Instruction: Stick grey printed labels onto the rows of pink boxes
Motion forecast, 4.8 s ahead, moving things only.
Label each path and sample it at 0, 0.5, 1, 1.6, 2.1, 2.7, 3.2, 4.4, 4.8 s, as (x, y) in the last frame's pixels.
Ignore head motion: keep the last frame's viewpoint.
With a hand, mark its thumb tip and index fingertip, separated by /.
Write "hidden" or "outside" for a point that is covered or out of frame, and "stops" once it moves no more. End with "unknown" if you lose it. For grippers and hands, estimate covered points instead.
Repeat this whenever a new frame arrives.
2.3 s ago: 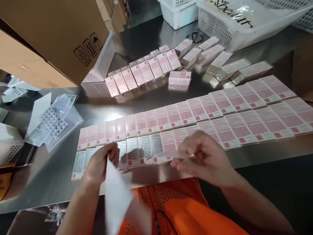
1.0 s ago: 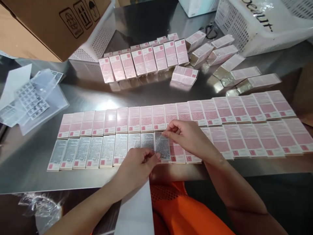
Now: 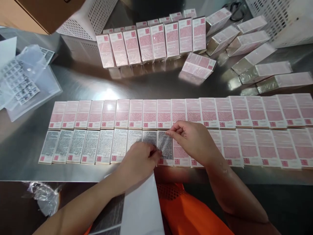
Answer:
white backing sheet with grey labels: (133, 209) (133, 208) (130, 216) (99, 212) (109, 226) (105, 227) (104, 228) hidden (84, 141)
grey printed label: (165, 145) (165, 145) (165, 144) (165, 145) (163, 146) (149, 144) (148, 143) (164, 143) (164, 143)
left hand: (159, 151)/(154, 164) (159, 150)/(152, 163) (159, 158)/(148, 167) (108, 142)/(104, 154) (135, 157)/(128, 166) (133, 160)/(126, 168) (130, 161)/(125, 167) unknown
right hand: (168, 131)/(172, 135) (168, 130)/(172, 135) (170, 134)/(172, 124) (169, 172)/(165, 153) (167, 161)/(159, 153) (160, 156)/(162, 158) (159, 153)/(158, 157) (171, 170)/(169, 165) (172, 171)/(176, 168)

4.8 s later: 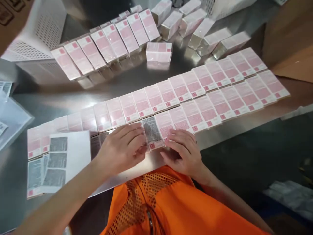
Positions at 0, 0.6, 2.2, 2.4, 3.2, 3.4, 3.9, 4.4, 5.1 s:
left hand: (142, 142)/(144, 140) (152, 143)/(146, 143) unknown
right hand: (166, 150)/(166, 145) (164, 148)/(165, 143) (154, 139)/(150, 141) (152, 139)/(149, 141) (152, 137)/(148, 139) (153, 140)/(146, 144) (149, 141)/(154, 143) (152, 143)/(146, 147) (149, 146)/(145, 140)

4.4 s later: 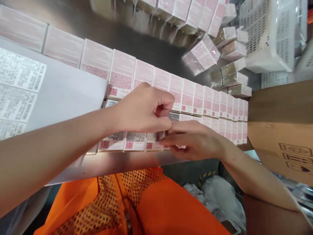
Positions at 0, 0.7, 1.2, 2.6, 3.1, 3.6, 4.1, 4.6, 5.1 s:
grey printed label: (172, 124) (172, 125) (172, 125) (173, 124) (173, 127) (174, 124) (177, 129) (178, 126) (178, 124)
left hand: (161, 117)/(157, 119) (161, 117)/(157, 119) (161, 119)/(157, 120) (161, 120)/(157, 122) (166, 144)/(168, 131) (171, 145)/(171, 131) (169, 142)/(175, 128) (176, 141)/(171, 141) (172, 135)/(179, 139)
right hand: (172, 143)/(162, 145) (166, 145)/(165, 137) (168, 145)/(165, 141) (172, 142)/(167, 140) (176, 141)/(171, 140) (179, 140)/(175, 137) (178, 150)/(191, 138) (174, 146)/(184, 131) (178, 145)/(184, 126)

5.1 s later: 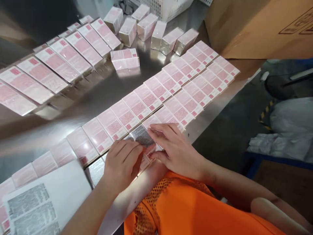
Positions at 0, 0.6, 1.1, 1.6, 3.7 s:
white backing sheet with grey labels: (46, 202) (46, 202) (46, 202) (46, 202) outside
grey printed label: (142, 136) (142, 137) (144, 138) (146, 138) (140, 142)
left hand: (140, 150)/(146, 149) (142, 155)/(149, 154) (144, 161)/(138, 153) (141, 162)/(135, 154) outside
right hand: (157, 149)/(146, 133) (152, 152)/(144, 143) (151, 154)/(151, 157) (153, 160)/(149, 160) (133, 176)/(126, 154)

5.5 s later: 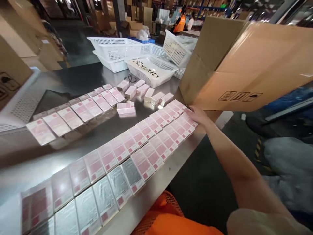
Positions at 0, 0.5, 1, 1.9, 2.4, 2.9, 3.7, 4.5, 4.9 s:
right hand: (184, 111)/(186, 108) (171, 108)/(180, 108) unknown

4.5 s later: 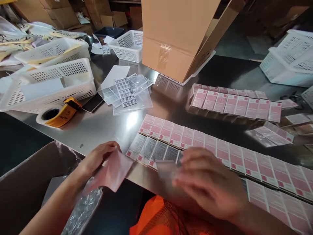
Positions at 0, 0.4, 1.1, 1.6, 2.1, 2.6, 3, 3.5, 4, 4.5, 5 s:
white backing sheet with grey labels: (112, 171) (117, 153) (126, 134) (128, 139) (133, 137) (134, 136) (134, 137) (134, 136) (125, 138) (119, 142) (129, 128)
grey printed label: (167, 172) (151, 118) (148, 113) (149, 119) (149, 121) (148, 121) (148, 121) (148, 120) (149, 119) stops
left hand: (118, 147)/(119, 152) (139, 126)/(140, 123) (145, 117)/(143, 124) (144, 123)/(139, 133) (144, 124)/(139, 133) (145, 124)/(139, 132) (145, 125)/(139, 132) (145, 124)/(138, 131) (145, 127)/(133, 128) (130, 114)/(121, 125) (104, 131)/(114, 124)
right hand: (173, 180)/(171, 180) (152, 116)/(157, 113) (151, 107)/(155, 108) (155, 115)/(154, 116) (154, 114)/(154, 117) (153, 114)/(154, 117) (153, 114)/(154, 117) (154, 114)/(154, 117) (152, 114)/(155, 111) (150, 124)/(154, 112) (143, 132)/(147, 130)

